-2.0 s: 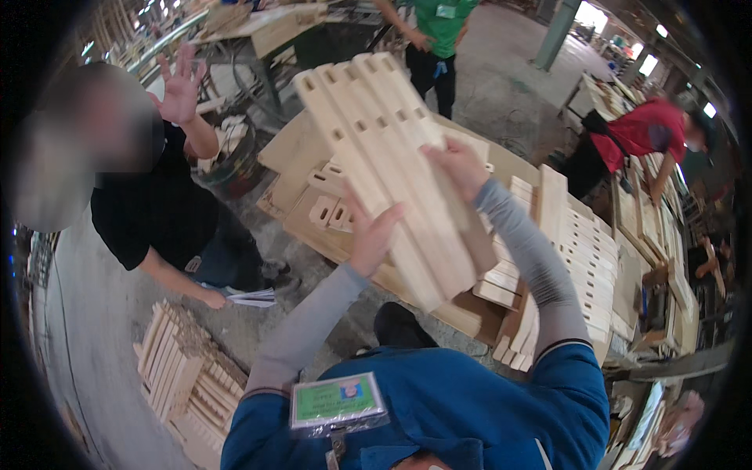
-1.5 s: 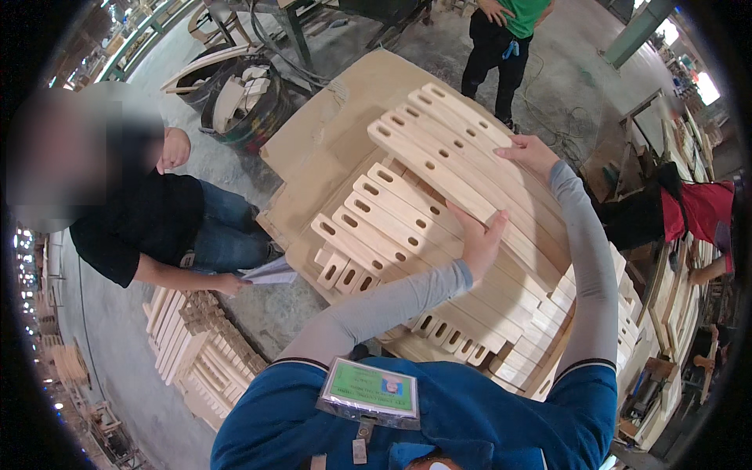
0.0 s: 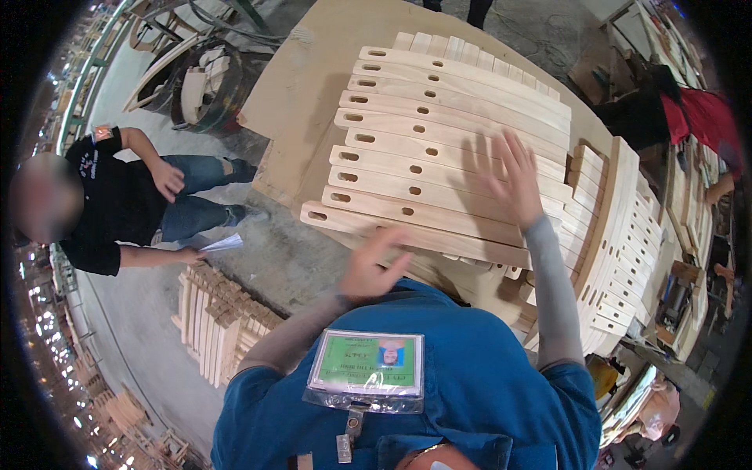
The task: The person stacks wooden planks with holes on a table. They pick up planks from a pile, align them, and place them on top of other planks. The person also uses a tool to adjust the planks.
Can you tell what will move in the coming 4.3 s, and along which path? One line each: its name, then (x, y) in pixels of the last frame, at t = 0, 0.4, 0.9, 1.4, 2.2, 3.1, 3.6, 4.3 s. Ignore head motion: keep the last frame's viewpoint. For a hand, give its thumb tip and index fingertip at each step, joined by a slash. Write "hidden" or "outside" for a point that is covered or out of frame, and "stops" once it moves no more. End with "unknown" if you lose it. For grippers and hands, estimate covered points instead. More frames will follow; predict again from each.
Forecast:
left hand: (404, 258)/(398, 229) (342, 229)/(316, 175) (333, 207)/(315, 150) (328, 138)/(346, 126) (352, 51)/(355, 52) (285, 246)/(268, 233) (378, 371)/(373, 373) (427, 382)/(432, 382)
right hand: (482, 179)/(497, 141) (497, 263)/(546, 234) (500, 252)/(550, 230) (561, 203)/(564, 185) (578, 128)/(572, 119) (456, 113)/(456, 83) (369, 147)/(365, 124) (304, 366)/(299, 363)

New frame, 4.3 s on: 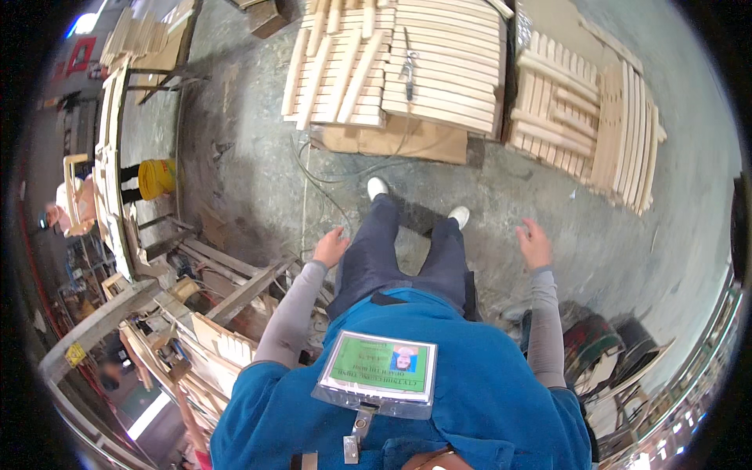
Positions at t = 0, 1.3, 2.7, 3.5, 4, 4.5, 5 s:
curved slotted wooden plank: (361, 76) (362, 73) (350, 68) stops
curved slotted wooden plank: (343, 75) (318, 61) (335, 68) stops
curved slotted wooden plank: (314, 80) (314, 80) (318, 81) (329, 71) stops
curved slotted wooden plank: (294, 73) (294, 73) (294, 73) (294, 73) (288, 67) (308, 74) (314, 66)
metal air blow gun with hose: (408, 70) (408, 70) (408, 70) (408, 70) (408, 70) (408, 70) (421, 60)
left hand: (349, 238)/(341, 225) (326, 100)/(335, 96) (318, 105)/(329, 105) (298, 92)/(285, 81) (306, 113)/(311, 110) (334, 112)/(327, 109) (331, 116)/(330, 124)
right hand: (517, 232)/(523, 222) (366, 86)/(374, 84) (352, 99)/(371, 83) (343, 104)/(360, 82) (344, 105)/(361, 81) (351, 97)/(364, 78) (416, 55)/(416, 58)

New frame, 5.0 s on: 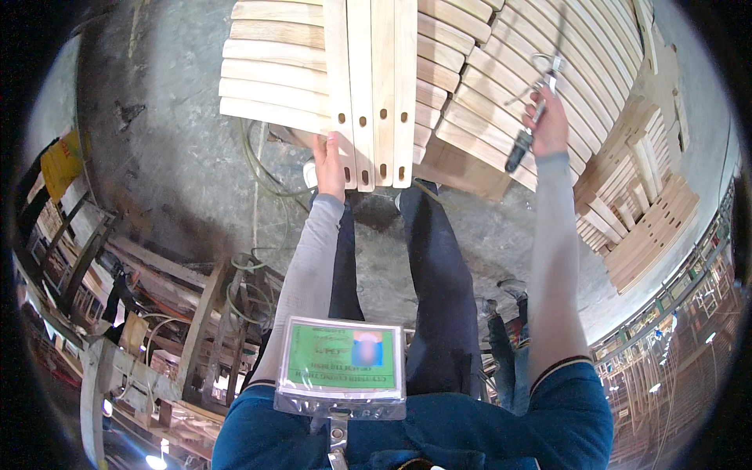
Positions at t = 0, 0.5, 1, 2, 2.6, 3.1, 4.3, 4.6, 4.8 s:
curved slotted wooden plank: (405, 56) (405, 56) (405, 56) (407, 54) (311, 320) hidden outside outside outside
curved slotted wooden plank: (383, 56) (383, 56) (383, 56) (385, 55) (273, 334) hidden outside outside outside
curved slotted wooden plank: (360, 59) (360, 59) (360, 59) (361, 59) (242, 346) outside outside outside outside
curved slotted wooden plank: (337, 59) (337, 51) (335, 45) (339, 61) (267, 274) outside outside outside outside
metal air blow gun with hose: (544, 94) (484, 294) (459, 232) (551, 84) stops
left hand: (330, 133)/(320, 131) (327, 138)/(341, 139) (319, 131)/(330, 123) (353, 101)/(330, 94) (369, 284)/(298, 207) outside (399, 459)/(398, 455) (401, 461)/(404, 454) (398, 459)/(397, 454)
right hand: (548, 90)/(537, 84) (477, 300)/(492, 299) (454, 245)/(469, 252) (412, 94)/(423, 85) (419, 235)/(422, 177) outside (380, 460)/(375, 452) (378, 464)/(375, 457) (381, 465)/(378, 458)

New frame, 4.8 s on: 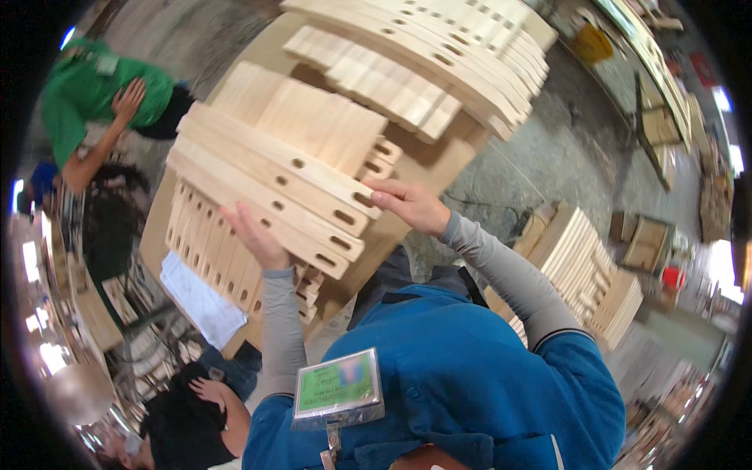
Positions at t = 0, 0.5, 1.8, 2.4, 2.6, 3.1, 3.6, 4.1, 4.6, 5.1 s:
curved slotted wooden plank: (282, 150) (266, 159) stops
curved slotted wooden plank: (271, 170) (256, 174) stops
bundle of five slotted wooden planks: (554, 233) (554, 233) (544, 232) (554, 221) (554, 221) (568, 228) (627, 268) (655, 272) (420, 284) (210, 277)
left hand: (243, 212)/(225, 205) (504, 209)/(489, 168) (540, 229)/(533, 236) (542, 221)/(536, 227) (543, 222)/(538, 229) (556, 225)/(552, 232) (609, 258)/(605, 247) (640, 297)/(642, 263) (413, 315)/(382, 278) (203, 278)/(199, 260)
right hand: (371, 198)/(362, 190) (516, 277)/(510, 271) (519, 268)/(515, 265) (551, 228)/(549, 229) (547, 224)/(548, 228) (556, 228)/(564, 229) (626, 279)/(630, 266) (662, 276)/(660, 252) (474, 185)/(415, 129) (203, 221)/(205, 219)

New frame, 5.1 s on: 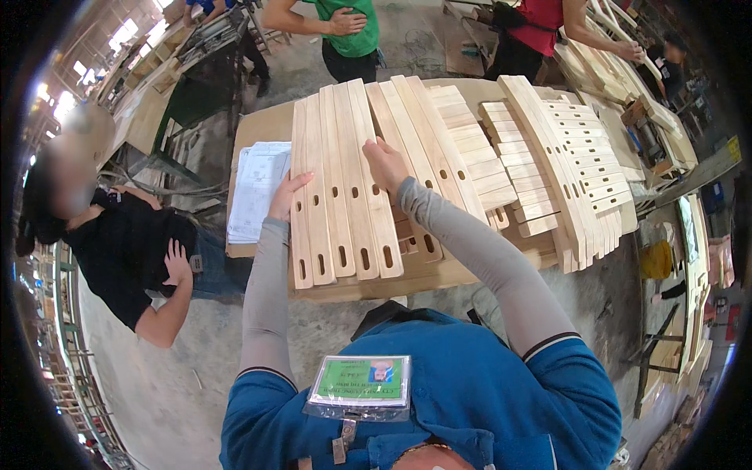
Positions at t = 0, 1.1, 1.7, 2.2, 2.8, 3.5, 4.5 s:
metal air blow gun with hose: (469, 454) (469, 454) (469, 454) (471, 442) (498, 386) (444, 407) (487, 461)
bundle of five slotted wooden planks: (338, 176) (378, 160) stops
left hand: (311, 175)/(313, 164) (526, 225)/(530, 194) (518, 392)/(529, 384) (520, 398)/(528, 401) (528, 390)/(527, 400) (494, 407)/(506, 416) (554, 365)/(554, 363)
right hand: (368, 142)/(361, 143) (517, 394)/(521, 385) (462, 450)/(454, 456) (467, 433)/(461, 431) (498, 380)/(496, 373) (446, 397)/(448, 390) (489, 459)/(487, 459)

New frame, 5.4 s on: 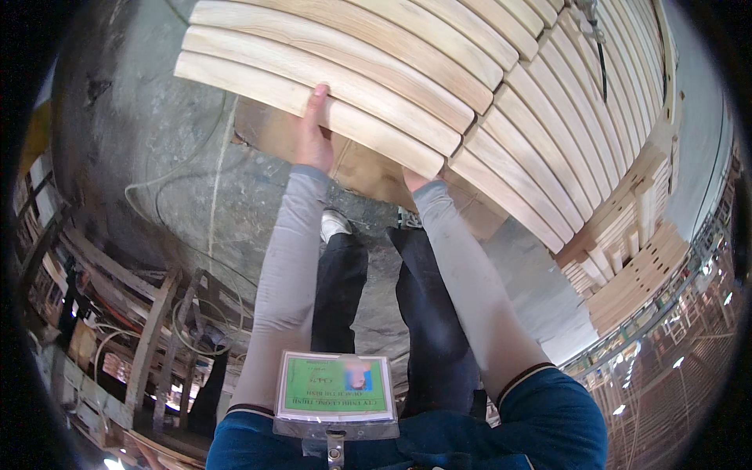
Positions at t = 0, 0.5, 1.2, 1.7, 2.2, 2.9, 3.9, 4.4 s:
bundle of five slotted wooden planks: (311, 108) (285, 113) (290, 116) (292, 155) hidden outside outside outside
left hand: (315, 86)/(314, 78) (253, 109)/(279, 92) (281, 110)/(309, 95) (278, 154)/(310, 133) outside outside outside outside
right hand: (431, 140)/(423, 128) (417, 151)/(405, 146) (313, 96)/(328, 97) (288, 202)/(293, 131) unknown

